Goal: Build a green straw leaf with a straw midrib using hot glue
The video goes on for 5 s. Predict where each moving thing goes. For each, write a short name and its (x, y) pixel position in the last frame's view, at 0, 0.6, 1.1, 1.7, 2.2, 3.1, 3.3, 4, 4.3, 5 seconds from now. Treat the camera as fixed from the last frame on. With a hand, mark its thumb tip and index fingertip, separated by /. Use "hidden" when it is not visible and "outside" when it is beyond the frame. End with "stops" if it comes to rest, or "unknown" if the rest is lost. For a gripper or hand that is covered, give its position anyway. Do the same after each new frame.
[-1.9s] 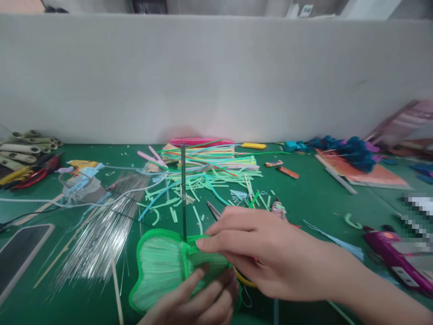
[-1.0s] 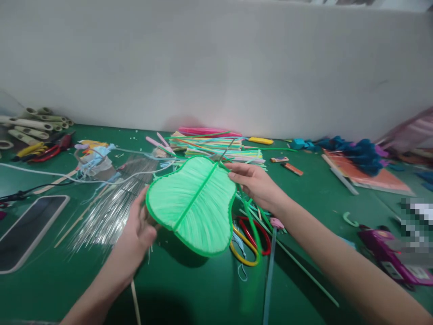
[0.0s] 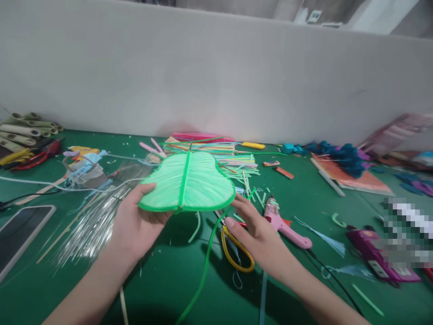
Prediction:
green straw leaf: (186, 182) (194, 206) (179, 197) (181, 193) (181, 193) (185, 196) stops
pink hot glue gun: (276, 219) (276, 219) (274, 219) (324, 201) (304, 226) (262, 245) stops
pale green straw strip: hidden hidden hidden (317, 185) (296, 218) (243, 238) (241, 238) stops
left hand: (158, 184)/(159, 179) (177, 199)/(181, 194) (171, 200)/(170, 191) (172, 198)/(170, 190) (172, 197)/(171, 191) (172, 199)/(172, 190) stops
right hand: (227, 217)/(223, 201) (235, 206)/(226, 207) (294, 238)/(281, 222) (299, 205)/(302, 224) (271, 229)/(273, 242) (237, 241)/(242, 247) (238, 242)/(243, 250) (240, 242)/(249, 251) (243, 238)/(253, 251) (245, 241)/(255, 251)

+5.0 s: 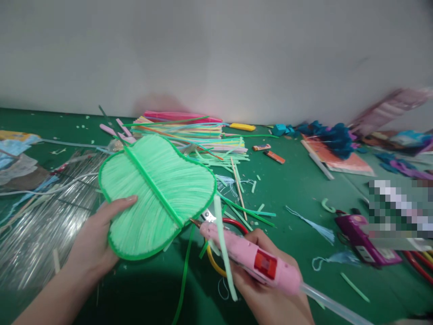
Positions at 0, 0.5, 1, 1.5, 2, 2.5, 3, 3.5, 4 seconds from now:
green straw leaf: (155, 193) (155, 193) (155, 193) (156, 194) (157, 195) (160, 200) (171, 214) stops
pink hot glue gun: (252, 258) (253, 254) (254, 250) (259, 245) (263, 243) (266, 250) (270, 262) (266, 258) (267, 257)
pale green straw strip: (223, 247) (224, 244) (228, 242) (233, 237) (237, 234) (241, 242) (247, 257) stops
left hand: (139, 202)/(135, 186) (138, 202)/(136, 186) (139, 203)/(138, 186) (142, 203)/(139, 189) (144, 203)/(141, 186) (152, 206)/(148, 190) (165, 219)/(156, 203) stops
right hand: (231, 252)/(243, 265) (231, 248)/(244, 262) (236, 254)/(244, 258) (242, 246)/(252, 258) (241, 240)/(253, 255) (249, 253)/(258, 261) (260, 267)/(265, 274) (259, 263)/(260, 270) (258, 261)/(264, 270)

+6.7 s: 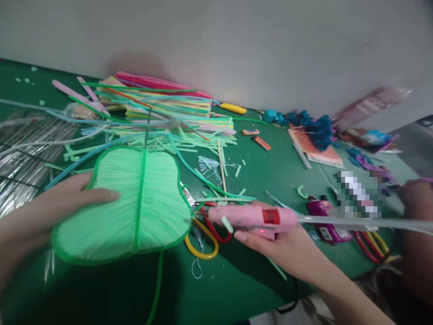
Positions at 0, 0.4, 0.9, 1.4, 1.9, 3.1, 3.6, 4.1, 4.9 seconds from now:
pink hot glue gun: (254, 218) (234, 228) (230, 228) (235, 222) (230, 224) (237, 216) (237, 217) (237, 213) (239, 210)
right hand: (237, 230)/(226, 215) (233, 243)/(230, 240) (234, 241)/(228, 239) (238, 237)/(231, 237) (234, 238)/(209, 233) (238, 229)/(239, 229) (240, 230)/(242, 230) (240, 227)/(240, 226) (238, 223)/(241, 221)

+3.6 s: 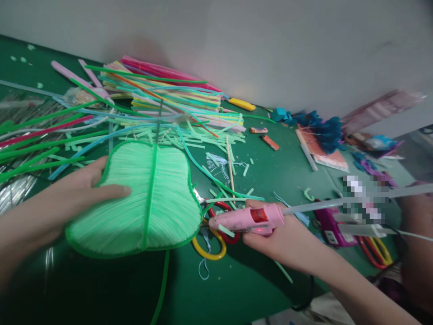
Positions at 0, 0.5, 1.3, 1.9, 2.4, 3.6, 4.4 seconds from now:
pink hot glue gun: (249, 218) (248, 215) (250, 212) (249, 210) (246, 203) (240, 194) (235, 192)
left hand: (138, 187)/(136, 159) (139, 188)/(136, 159) (145, 190)/(137, 158) (142, 192)/(134, 159) (143, 190)/(136, 157) (145, 193)/(137, 158) (143, 195)/(137, 159)
right hand: (252, 232)/(254, 233) (251, 229)/(252, 229) (249, 225)/(253, 223) (249, 221)/(252, 221) (244, 217)/(243, 218) (235, 204)/(238, 210) (232, 200)/(234, 211)

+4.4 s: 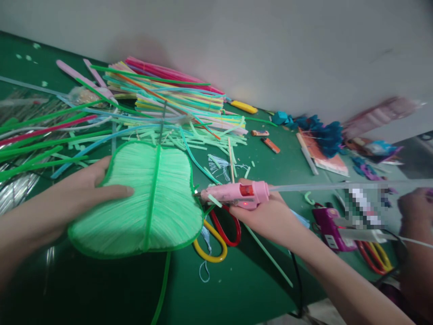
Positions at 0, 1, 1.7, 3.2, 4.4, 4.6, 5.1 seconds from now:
green straw leaf: (146, 200) (146, 200) (145, 199) hidden (160, 229) (162, 222) (161, 224)
pink hot glue gun: (237, 194) (240, 197) (244, 203) (283, 175) (265, 190) stops
long dark green fuzzy straw: (164, 283) (164, 283) (164, 283) (164, 283) (304, 320) (254, 312) (233, 299)
right hand: (234, 202)/(236, 213) (239, 205)/(234, 208) (244, 209)/(240, 215) (280, 184)/(284, 176) unknown

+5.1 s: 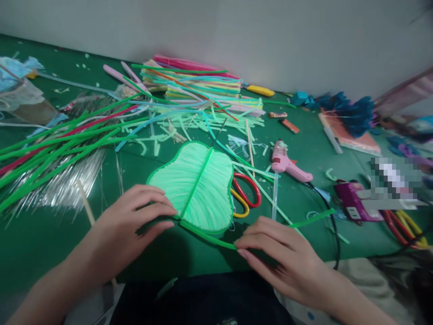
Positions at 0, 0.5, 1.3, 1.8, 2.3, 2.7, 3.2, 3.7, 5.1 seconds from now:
long dark green fuzzy straw: (257, 239) (258, 237) (258, 236) (263, 233) (266, 232) (261, 231) (261, 228) (266, 223) (256, 198)
left hand: (172, 221)/(177, 216) (179, 219)/(183, 211) (181, 217)/(185, 211) (182, 217)/(185, 210) (189, 252)/(204, 233) (213, 262)/(211, 229) (205, 264)/(205, 232) (210, 264)/(209, 233) (208, 261)/(209, 232)
right hand: (246, 250)/(238, 249) (246, 246)/(239, 244) (245, 244)/(237, 241) (247, 241)/(234, 238) (247, 242)/(233, 239) (246, 240)/(231, 237) (246, 239)/(231, 237) (256, 232)/(242, 231) (246, 210)/(243, 209)

